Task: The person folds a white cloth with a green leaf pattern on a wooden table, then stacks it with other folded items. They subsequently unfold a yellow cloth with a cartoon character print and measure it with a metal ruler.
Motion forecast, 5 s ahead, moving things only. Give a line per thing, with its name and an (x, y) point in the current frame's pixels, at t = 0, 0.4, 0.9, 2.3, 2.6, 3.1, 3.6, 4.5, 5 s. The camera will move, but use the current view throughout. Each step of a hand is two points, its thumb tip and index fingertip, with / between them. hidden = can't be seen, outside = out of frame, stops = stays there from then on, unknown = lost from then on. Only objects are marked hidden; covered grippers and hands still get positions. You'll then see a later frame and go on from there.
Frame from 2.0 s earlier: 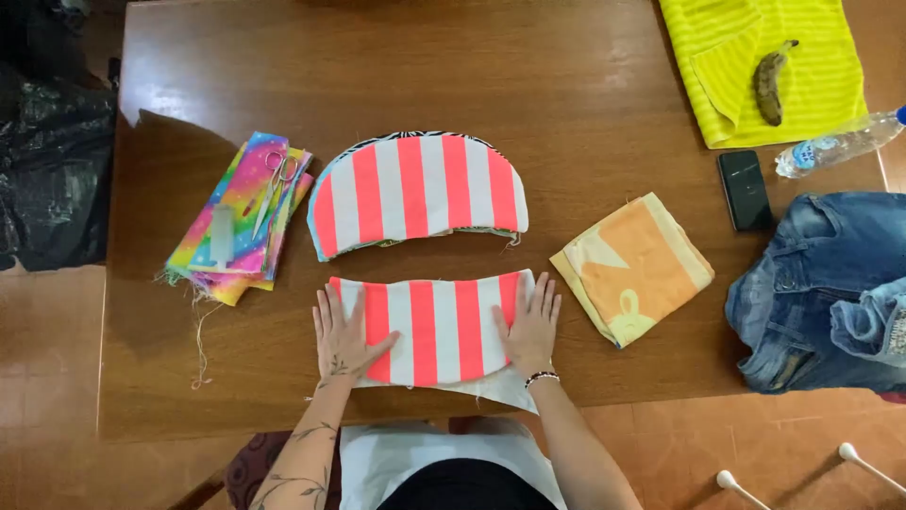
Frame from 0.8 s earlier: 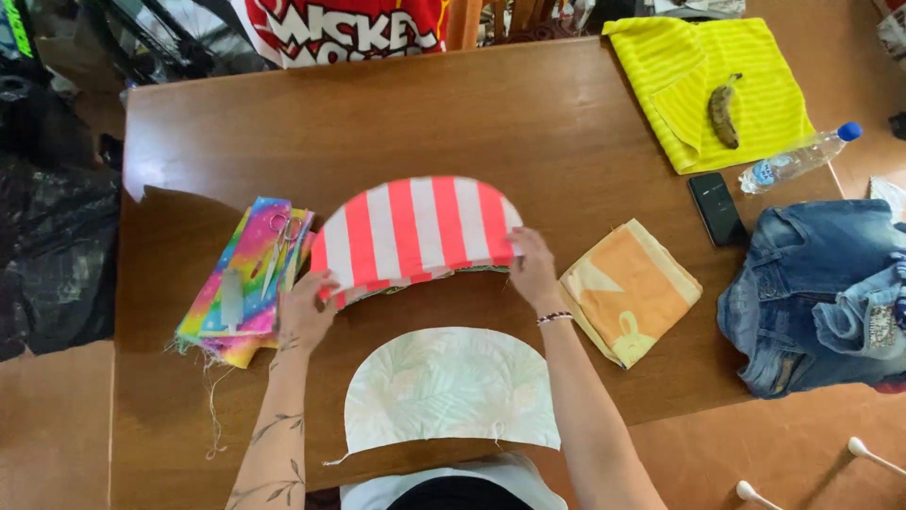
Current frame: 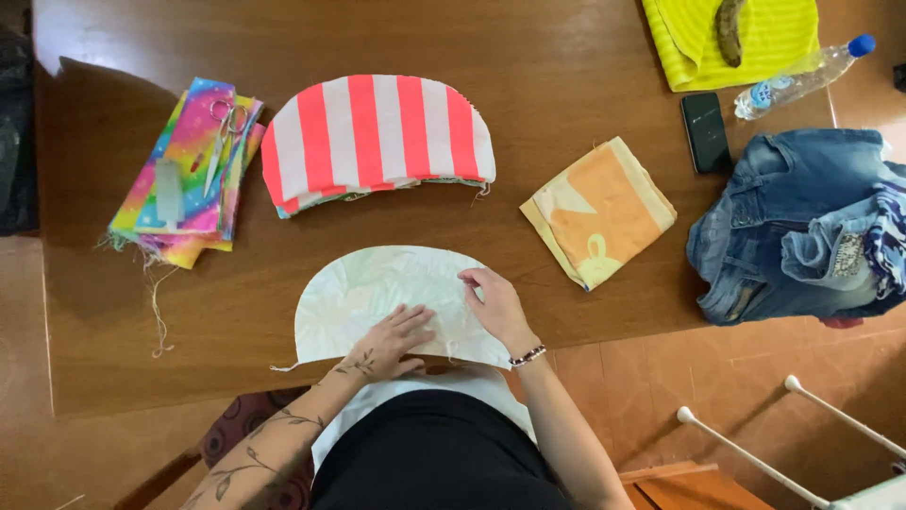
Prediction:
white cloth with green leaf print: (401, 297) (395, 313) (434, 238) (436, 238) (415, 249) (415, 240) (397, 229) (379, 230) (370, 220)
left hand: (423, 362)/(438, 334) (420, 343)/(419, 335) (437, 255)/(442, 262) (432, 277)/(428, 285) (428, 259)/(391, 197) (404, 211)/(392, 193) (375, 175)/(374, 189) (370, 171)/(343, 170) (357, 176)/(331, 202)
right hand: (465, 288)/(459, 277) (474, 290)/(467, 279) (437, 280)/(454, 241) (451, 228)/(444, 192) (433, 248)/(420, 207) (443, 249)/(431, 207) (417, 219)/(427, 177) (393, 239)/(406, 191) (387, 221)/(396, 233)

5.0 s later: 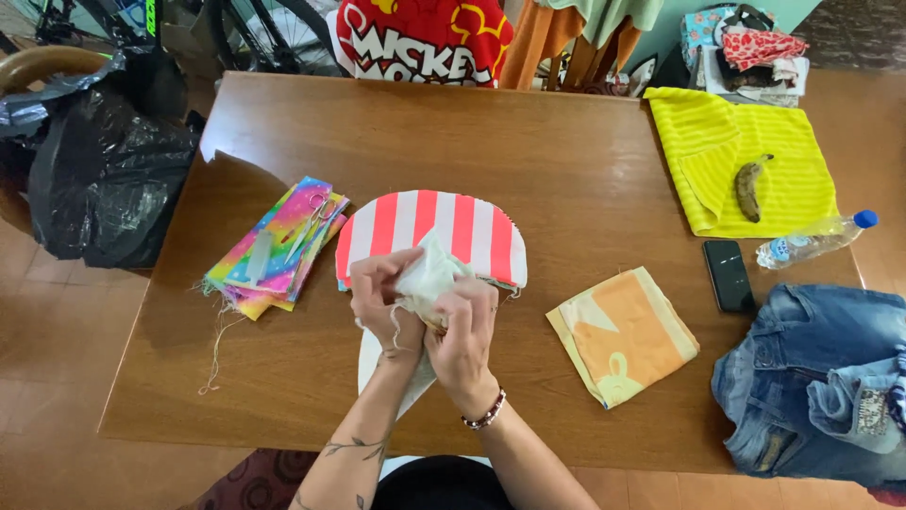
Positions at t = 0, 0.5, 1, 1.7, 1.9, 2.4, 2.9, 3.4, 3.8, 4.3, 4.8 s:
white cloth with green leaf print: (426, 286) (423, 289) (417, 318) (419, 374) (428, 390) (430, 410) (426, 435) (425, 431) (427, 430) (428, 415) (436, 416)
left hand: (417, 260)/(393, 277) (406, 256)/(405, 271) (420, 263)/(418, 251) (442, 337)/(410, 284) (450, 368)/(429, 327) (449, 406)/(414, 333) (423, 435)/(446, 371) (421, 409)/(435, 339) (422, 389)/(454, 353) (411, 361)/(426, 318) (420, 348)/(408, 347)
right hand: (432, 298)/(437, 307) (437, 284)/(437, 277) (437, 313)/(440, 304) (430, 378)/(445, 342) (431, 414)/(451, 355) (449, 381)/(486, 358) (441, 388)/(476, 369) (439, 391)/(455, 347) (438, 383)/(456, 351) (436, 382)/(445, 343) (454, 370)/(480, 372)

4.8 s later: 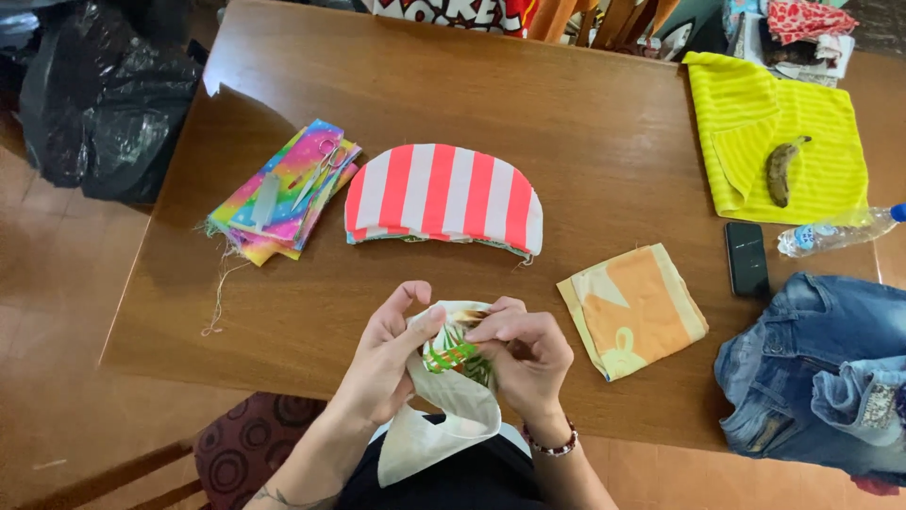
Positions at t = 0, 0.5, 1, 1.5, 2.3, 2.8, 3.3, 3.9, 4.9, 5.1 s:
white cloth with green leaf print: (453, 380) (464, 365) (470, 357) (466, 354) (460, 322) (416, 333) (409, 324) (382, 308) (449, 279) (429, 271)
left hand: (439, 309)/(426, 307) (456, 359)/(438, 265) (458, 332)/(470, 278) (450, 321)/(453, 260) (446, 313)/(447, 302) (413, 274)/(430, 266) (439, 285)/(439, 276) (481, 299)/(471, 299) (442, 323)/(441, 285) (411, 302)/(415, 250)
right hand: (475, 335)/(504, 339) (481, 319)/(514, 286) (478, 306)/(504, 281) (476, 301)/(492, 288) (487, 295)/(500, 302) (486, 291)/(506, 281) (462, 308)/(460, 305) (418, 369)/(430, 304) (450, 326)/(434, 320) (441, 371)/(427, 373)

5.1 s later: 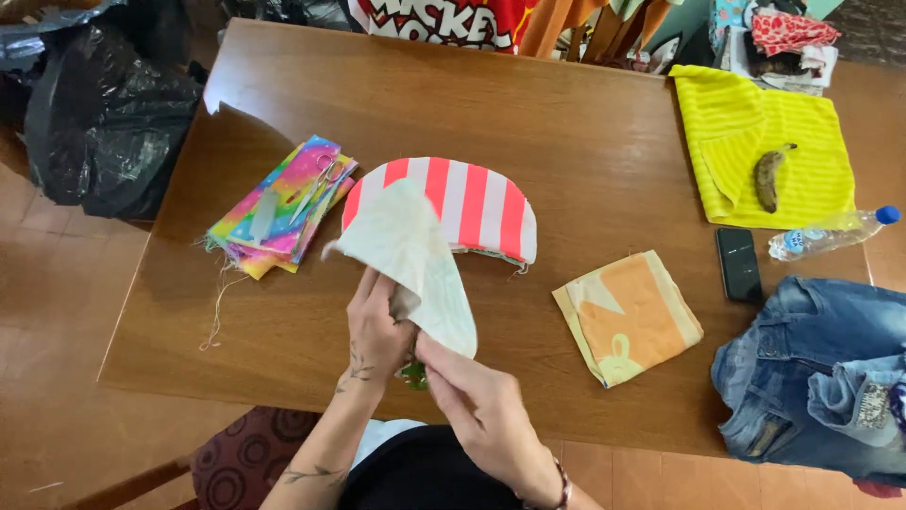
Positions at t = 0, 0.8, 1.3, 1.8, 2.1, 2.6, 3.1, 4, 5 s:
white cloth with green leaf print: (419, 276) (444, 273) (443, 279) (440, 269) (450, 272) (461, 272) (469, 279) (459, 316) (461, 400)
left hand: (403, 308)/(406, 257) (421, 269)/(419, 290) (432, 282)/(431, 294) (423, 244)/(427, 249) (437, 279)/(442, 292) (465, 258)/(454, 245) (449, 255)/(449, 269) (442, 288)/(457, 266) (465, 417)/(452, 374)
right hand: (432, 373)/(418, 376) (448, 321)/(460, 248) (457, 286)/(463, 267) (442, 289)/(455, 285) (460, 265)/(477, 244) (462, 271)/(474, 257) (473, 294)/(500, 265) (456, 334)/(485, 312) (460, 409)/(479, 402)

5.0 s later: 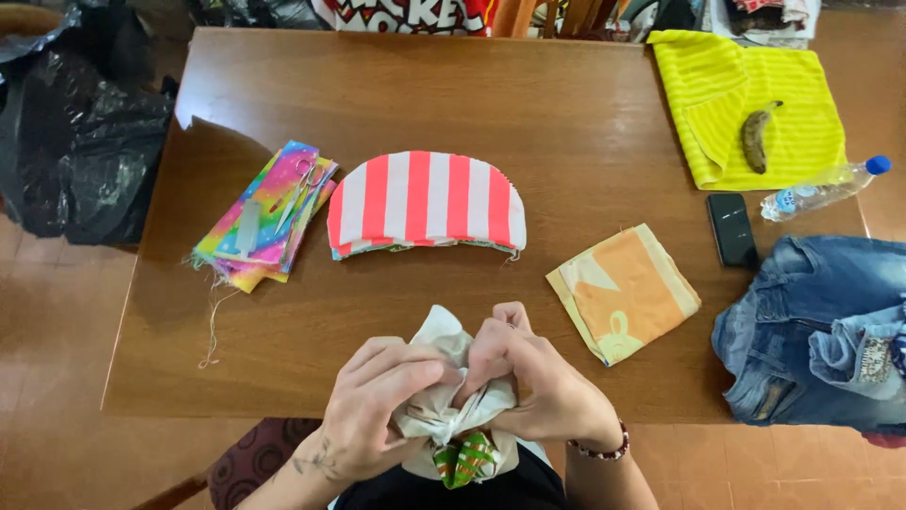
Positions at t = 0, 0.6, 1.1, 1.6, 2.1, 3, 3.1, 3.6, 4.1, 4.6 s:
white cloth with green leaf print: (450, 399) (441, 419) (445, 423) (442, 410) (446, 374) (440, 379) (444, 383) (434, 383) (421, 339) (422, 294)
left hand: (455, 416)/(437, 374) (415, 426)/(437, 338) (423, 409)/(451, 377) (423, 404)/(459, 348) (416, 378)/(417, 266) (402, 384)/(445, 296) (404, 387)/(444, 300) (400, 342)/(412, 285) (425, 351)/(366, 267) (404, 321)/(434, 307)
right hand: (451, 408)/(469, 399) (459, 380)/(491, 383) (450, 377)/(477, 374) (446, 381)/(480, 360) (453, 324)/(474, 319) (460, 318)/(470, 324) (450, 323)/(463, 324) (423, 344)/(427, 319) (448, 317)/(447, 307) (476, 291)/(489, 279)

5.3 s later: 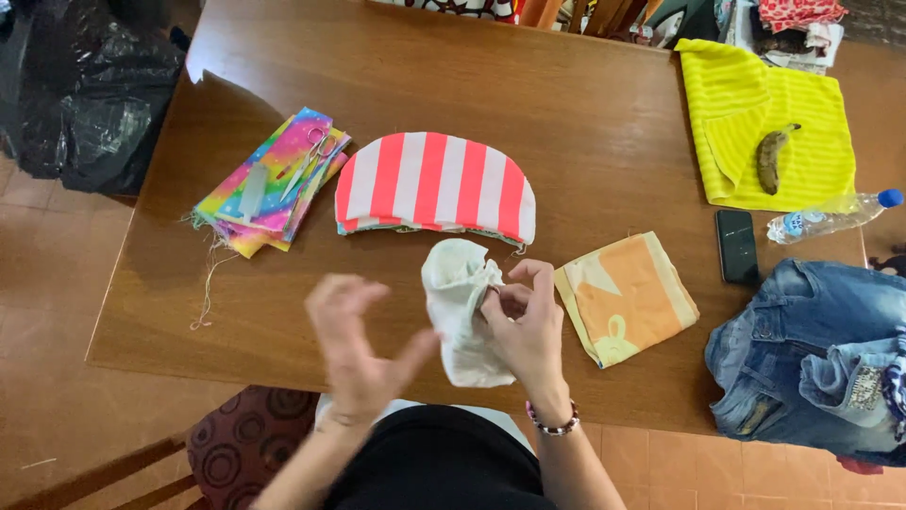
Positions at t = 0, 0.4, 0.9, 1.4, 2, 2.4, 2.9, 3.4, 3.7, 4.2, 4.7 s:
white cloth with green leaf print: (464, 309) (453, 289) (444, 338) (455, 355) (450, 302) (444, 323) (443, 334) (402, 322) (402, 323) (415, 331) (393, 277)
left hand: (439, 329)/(382, 286) (455, 314)/(430, 280) (412, 283)/(429, 297) (451, 297)/(473, 295) (392, 289)/(399, 282) (379, 287)/(395, 281) (411, 304)/(425, 319) (380, 280)/(398, 296) (356, 283)/(381, 281) (391, 271)/(418, 275) (364, 244)/(398, 230)
right hand: (493, 294)/(514, 278) (485, 298)/(498, 286) (471, 317)/(489, 308) (514, 325)/(544, 322) (455, 324)/(494, 284) (471, 323)/(475, 280) (477, 329)/(484, 286) (446, 347)/(440, 329) (449, 318)/(456, 288) (461, 308)/(498, 312) (432, 300)/(427, 286)

